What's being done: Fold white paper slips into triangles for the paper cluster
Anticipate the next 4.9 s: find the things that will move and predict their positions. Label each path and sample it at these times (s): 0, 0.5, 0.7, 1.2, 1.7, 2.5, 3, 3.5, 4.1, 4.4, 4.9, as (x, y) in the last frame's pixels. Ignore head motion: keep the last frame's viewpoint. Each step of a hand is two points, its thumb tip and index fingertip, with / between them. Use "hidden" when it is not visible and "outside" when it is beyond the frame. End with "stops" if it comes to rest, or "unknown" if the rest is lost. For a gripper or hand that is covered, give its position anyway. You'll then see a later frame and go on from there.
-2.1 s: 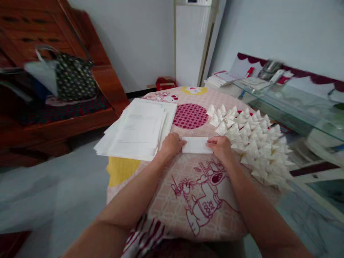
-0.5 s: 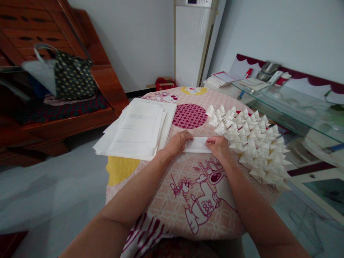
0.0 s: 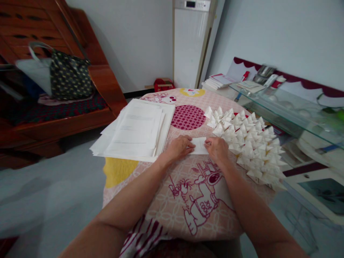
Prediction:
white paper slip: (198, 146) (197, 146) (197, 145) (197, 147) (197, 146) (194, 146) (193, 147) (193, 145) (194, 140) stops
left hand: (192, 149)/(195, 147) (191, 151)/(194, 146) (191, 152)/(194, 146) (191, 152)/(194, 146) (191, 152)/(194, 146) (186, 153)/(194, 146) (177, 155)/(192, 145) (186, 156)/(192, 145) (186, 143)/(190, 143) (193, 143)/(194, 142) (191, 144)/(195, 144)
right hand: (205, 144)/(204, 143) (199, 151)/(198, 152) (198, 154)/(197, 154) (203, 155)/(202, 156) unknown

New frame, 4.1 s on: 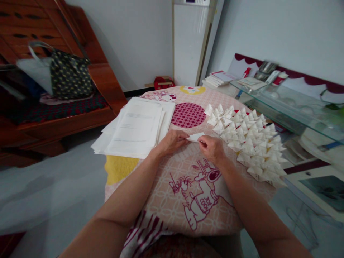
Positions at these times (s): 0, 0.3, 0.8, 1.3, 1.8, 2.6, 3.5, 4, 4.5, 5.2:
left hand: (186, 141)/(190, 141) (192, 140)/(194, 140) (191, 141)/(195, 142) (188, 147)/(187, 152) (185, 143)/(186, 137) (183, 141)/(184, 134) (184, 140)/(182, 133) (184, 140)/(190, 139) (191, 146)/(193, 142) (192, 146)/(193, 141)
right hand: (200, 143)/(198, 145) (203, 140)/(200, 141) (203, 141)/(199, 142) (201, 151)/(205, 153) (200, 144)/(199, 139) (201, 145)/(198, 143) (201, 145)/(197, 142) (201, 146)/(197, 143) (197, 146)/(198, 144) (197, 145)/(196, 140)

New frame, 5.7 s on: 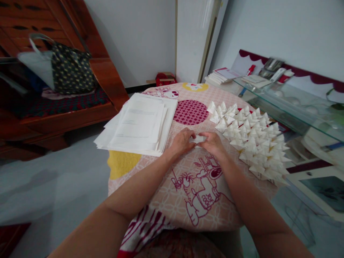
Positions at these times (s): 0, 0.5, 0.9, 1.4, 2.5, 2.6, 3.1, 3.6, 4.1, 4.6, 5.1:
left hand: (194, 143)/(194, 139) (193, 144)/(194, 139) (195, 144)/(195, 139) (188, 145)/(194, 138) (192, 144)/(199, 138) (191, 143)/(199, 139) (190, 143)/(201, 138) (191, 140)/(197, 141) (190, 143)/(193, 146) (183, 146)/(190, 150) (184, 148)/(190, 153)
right hand: (198, 144)/(197, 136) (204, 147)/(199, 135) (200, 146)/(198, 134) (201, 147)/(199, 135) (205, 144)/(202, 141) (205, 145)/(201, 141) (200, 143)/(200, 142) (202, 137)/(204, 143) (206, 141)/(208, 143) (206, 146)/(204, 138) (200, 152)/(199, 152)

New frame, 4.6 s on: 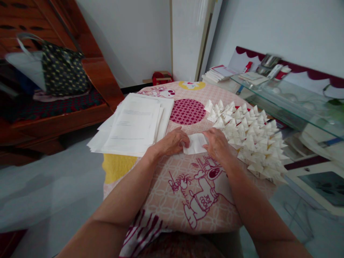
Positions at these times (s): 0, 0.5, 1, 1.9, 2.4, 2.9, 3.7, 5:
left hand: (181, 147)/(187, 150) (181, 148)/(188, 153) (189, 146)/(188, 149) (190, 141)/(189, 142) (189, 141)/(188, 142) (189, 142)/(188, 142) (189, 142)/(188, 142) (181, 142)/(190, 137)
right hand: (204, 146)/(201, 138) (198, 152)/(197, 152) (198, 153)/(197, 153) (198, 153)/(198, 153) (198, 153)/(197, 153) (198, 153)/(198, 153) (198, 152)/(196, 152) (197, 152)/(192, 147)

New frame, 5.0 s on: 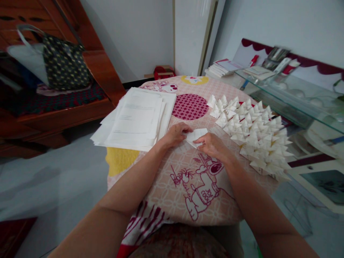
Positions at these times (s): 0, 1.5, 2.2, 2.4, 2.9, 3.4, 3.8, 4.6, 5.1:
left hand: (183, 137)/(192, 132) (187, 139)/(193, 133) (186, 139)/(193, 132) (186, 139)/(192, 132) (186, 139)/(192, 131) (186, 138)/(192, 131) (185, 138)/(192, 133) (189, 141)/(194, 144) (188, 148)/(196, 151)
right hand: (199, 147)/(193, 143) (202, 145)/(194, 144) (206, 148)/(199, 150) (202, 145)/(198, 138) (204, 149)/(193, 144) (205, 148)/(195, 144) (207, 144)/(196, 139) (206, 141)/(198, 141) (206, 144)/(203, 146)

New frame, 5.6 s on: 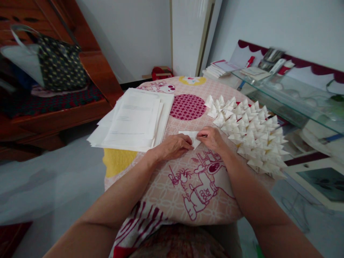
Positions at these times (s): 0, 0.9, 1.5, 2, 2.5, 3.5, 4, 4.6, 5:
left hand: (187, 149)/(194, 152) (186, 151)/(193, 148) stops
right hand: (197, 137)/(196, 141) (195, 137)/(195, 139) (195, 137)/(194, 139) (200, 131)/(198, 132) (197, 142)/(198, 140) (205, 137)/(204, 137) (201, 137)/(202, 131) (210, 135)/(205, 130) (202, 132)/(204, 134)

